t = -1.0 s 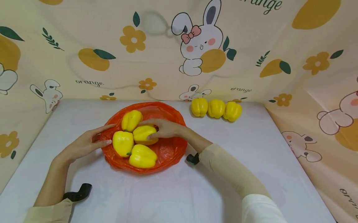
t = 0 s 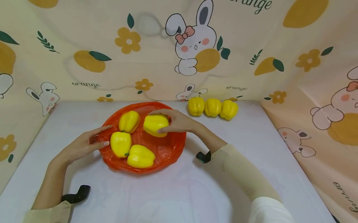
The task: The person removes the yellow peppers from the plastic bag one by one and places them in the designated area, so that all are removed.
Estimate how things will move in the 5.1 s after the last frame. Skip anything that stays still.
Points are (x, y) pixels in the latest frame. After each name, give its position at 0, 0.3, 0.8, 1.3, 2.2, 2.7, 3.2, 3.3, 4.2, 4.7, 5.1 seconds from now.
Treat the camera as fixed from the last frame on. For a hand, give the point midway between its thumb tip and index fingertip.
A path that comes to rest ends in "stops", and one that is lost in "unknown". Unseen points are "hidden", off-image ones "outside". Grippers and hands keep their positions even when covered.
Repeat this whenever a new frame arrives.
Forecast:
yellow bell pepper: (156, 125) (168, 123) (185, 121) (198, 122) (201, 122) stops
right hand: (157, 124) (168, 121) (186, 118) (199, 119) (204, 117) (205, 116) (205, 112) (203, 112) (174, 127) (159, 137) (147, 147)

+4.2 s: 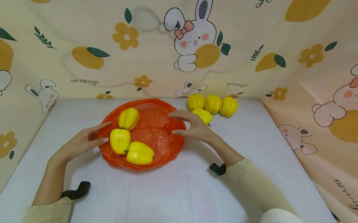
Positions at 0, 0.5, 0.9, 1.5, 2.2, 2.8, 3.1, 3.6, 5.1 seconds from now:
yellow bell pepper: (140, 153) (140, 153) (140, 153) (139, 153) (139, 153) (143, 148) (147, 144) (162, 134) (203, 115)
right hand: (174, 124) (158, 134) (147, 144) (137, 151) (138, 153) (141, 148) (146, 143) (161, 131) (206, 109)

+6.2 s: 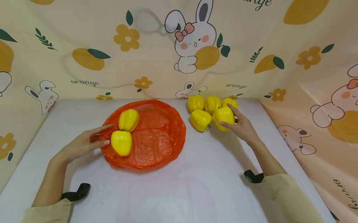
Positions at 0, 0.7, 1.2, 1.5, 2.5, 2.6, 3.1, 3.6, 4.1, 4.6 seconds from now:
right hand: (227, 113) (224, 117) (225, 116) (227, 115) (205, 111) (201, 111) (178, 117) (157, 125) (140, 133) (129, 140)

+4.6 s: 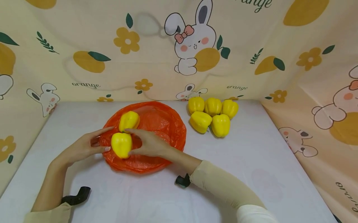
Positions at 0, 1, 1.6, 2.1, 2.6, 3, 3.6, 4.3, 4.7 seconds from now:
yellow bell pepper: (121, 145) (123, 145) (132, 139) (145, 131) (162, 127) (175, 122) (198, 116) (223, 114) (234, 114)
right hand: (129, 142) (125, 145) (134, 138) (148, 130) (165, 126) (180, 121) (202, 117) (227, 114) (238, 115)

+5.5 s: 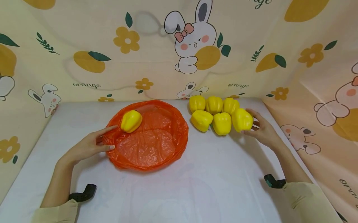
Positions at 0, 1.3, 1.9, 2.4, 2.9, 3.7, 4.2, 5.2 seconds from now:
right hand: (246, 120) (243, 123) (245, 120) (238, 114) (220, 113) (185, 113) (168, 115) (140, 119)

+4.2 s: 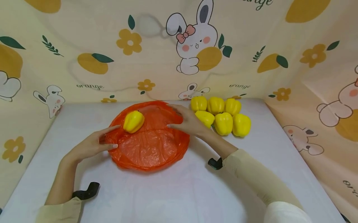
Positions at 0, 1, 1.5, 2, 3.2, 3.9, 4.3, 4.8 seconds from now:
yellow bell pepper: (134, 121) (134, 121) (133, 120) (134, 120) (148, 122) (167, 121) (178, 120) (193, 129)
right hand: (170, 115) (143, 120) (138, 119) (138, 118) (152, 120) (172, 118) (183, 118) (199, 128)

